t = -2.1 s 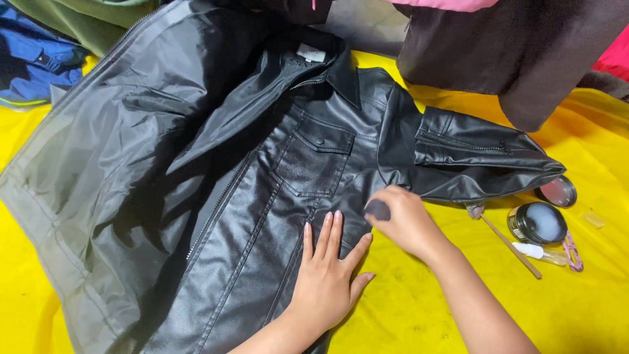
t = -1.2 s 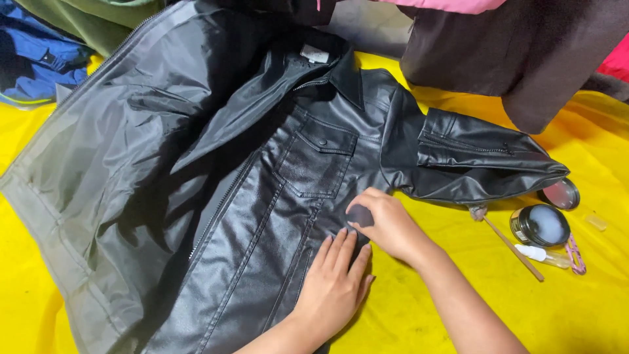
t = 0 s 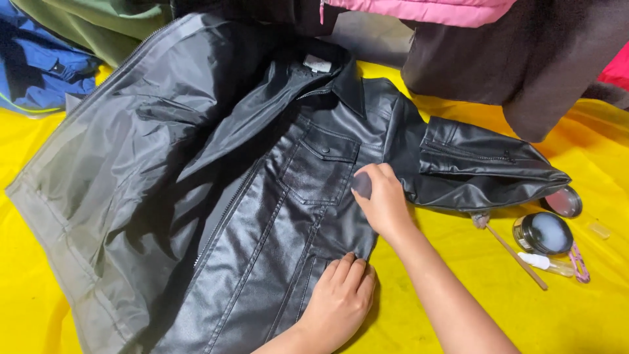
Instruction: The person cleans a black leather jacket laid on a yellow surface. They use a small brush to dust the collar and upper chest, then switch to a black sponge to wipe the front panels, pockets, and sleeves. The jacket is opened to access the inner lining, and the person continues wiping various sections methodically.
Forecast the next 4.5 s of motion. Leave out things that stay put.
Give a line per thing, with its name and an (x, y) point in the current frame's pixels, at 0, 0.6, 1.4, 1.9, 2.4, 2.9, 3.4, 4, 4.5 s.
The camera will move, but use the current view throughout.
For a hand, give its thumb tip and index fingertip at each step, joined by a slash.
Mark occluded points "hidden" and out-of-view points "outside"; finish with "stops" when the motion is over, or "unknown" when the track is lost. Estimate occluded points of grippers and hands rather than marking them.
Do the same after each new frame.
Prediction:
black sponge: (363, 185) (350, 194) (349, 201) (340, 206) (334, 202) (372, 179) (335, 173) (351, 142) (322, 139)
left hand: (368, 278)/(370, 267) (367, 280)/(370, 268) (366, 279)/(370, 269) (366, 280)/(371, 269) (381, 284)/(370, 273) (314, 175)/(309, 178) (299, 148)/(316, 124) (209, 124)/(203, 101) (312, 165)/(298, 134)
right hand: (351, 195)/(352, 184) (341, 211)/(338, 195) (342, 216)/(341, 201) (332, 216)/(331, 203) (328, 211)/(326, 195) (357, 188)/(369, 169) (322, 184)/(337, 165) (341, 145)/(352, 134) (316, 147)/(316, 126)

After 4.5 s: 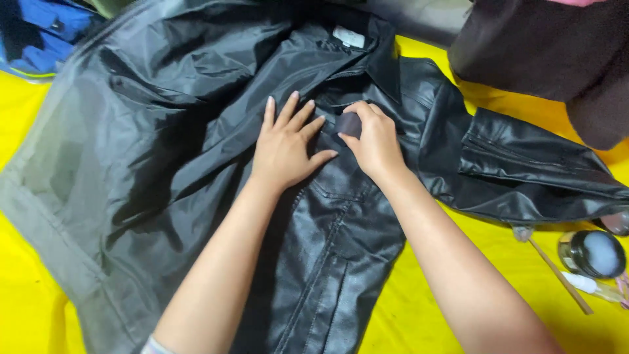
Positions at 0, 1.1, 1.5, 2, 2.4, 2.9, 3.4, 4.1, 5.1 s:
black sponge: (349, 125) (372, 132) (348, 140) (347, 148) (409, 140) (345, 106) (410, 145) (628, 241) (582, 237)
left hand: (336, 154)/(322, 118) (322, 140)/(327, 119) (317, 138)/(327, 119) (317, 138)/(326, 120) (319, 138)/(332, 115) (316, 138)/(324, 121) (309, 126)/(302, 100) (367, 206)/(354, 164) (366, 206)/(351, 164)
right hand: (341, 133)/(344, 110) (365, 144)/(362, 129) (346, 146)/(343, 129) (345, 157)/(339, 141) (394, 155)/(402, 127) (340, 115)/(341, 95) (405, 155)/(402, 139) (606, 240)/(617, 234) (578, 240)/(575, 234)

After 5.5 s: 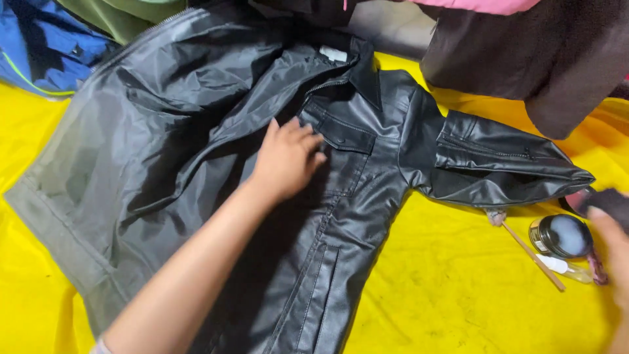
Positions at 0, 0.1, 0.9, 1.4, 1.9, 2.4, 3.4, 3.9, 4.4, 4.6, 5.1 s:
black sponge: (607, 206) (539, 187) (408, 116) (323, 94) (311, 105) (296, 123) (313, 104) (376, 126) (305, 96) (334, 112) (375, 132)
left hand: (324, 156)/(321, 137) (311, 137)/(312, 119) (285, 119)/(299, 103) (282, 114)/(295, 101) (287, 119)/(293, 103) (282, 117)/(292, 103) (287, 119)/(297, 107) stops
right hand: (575, 194)/(593, 182) (517, 198)/(540, 167) (396, 130)/(405, 107) (317, 109)/(312, 85) (315, 110)/(308, 97) (296, 132)/(288, 117) (324, 112)/(310, 98) (373, 133)/(369, 117) (305, 105)/(305, 88) (335, 121)/(330, 106) (378, 141)/(376, 125)

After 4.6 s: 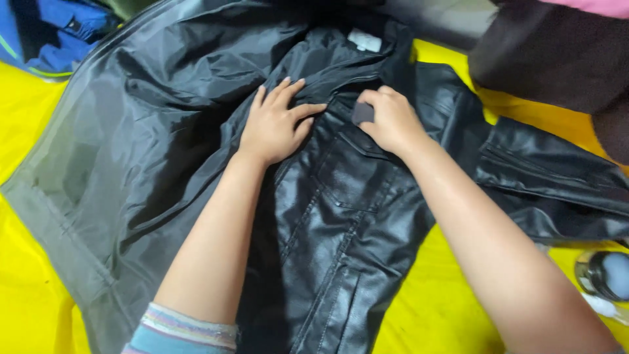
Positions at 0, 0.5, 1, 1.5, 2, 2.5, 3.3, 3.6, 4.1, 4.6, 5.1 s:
black sponge: (363, 113) (408, 140) (410, 149) (383, 238) (440, 194) (434, 160) (431, 144) (418, 147) (431, 171) (435, 195) (455, 181)
left hand: (311, 120)/(323, 108) (310, 119)/(322, 108) (309, 120)/(322, 108) (317, 125)/(323, 109) (388, 181)/(393, 149) (384, 175)/(391, 146) stops
right hand: (363, 124)/(359, 106) (411, 151)/(410, 131) (411, 162)/(411, 141) (388, 247)/(374, 217) (418, 206)/(427, 185) (423, 173)/(426, 165) (416, 156)/(417, 150) (406, 159)/(406, 155) (417, 187)/(418, 184) (427, 201)/(429, 206) (438, 198)/(445, 172)

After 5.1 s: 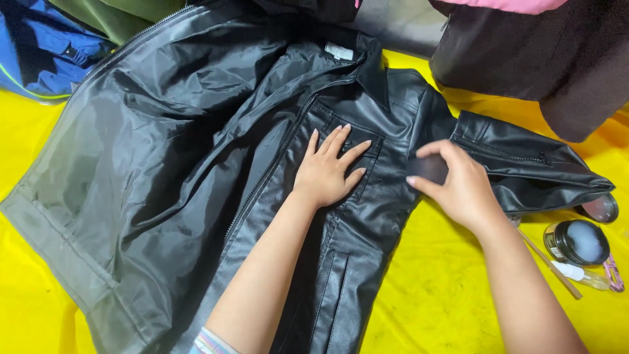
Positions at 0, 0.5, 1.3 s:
black sponge: (428, 169) (405, 148) (397, 143)
right hand: (414, 186)/(418, 162) (397, 164)/(395, 138) (392, 158)/(388, 139)

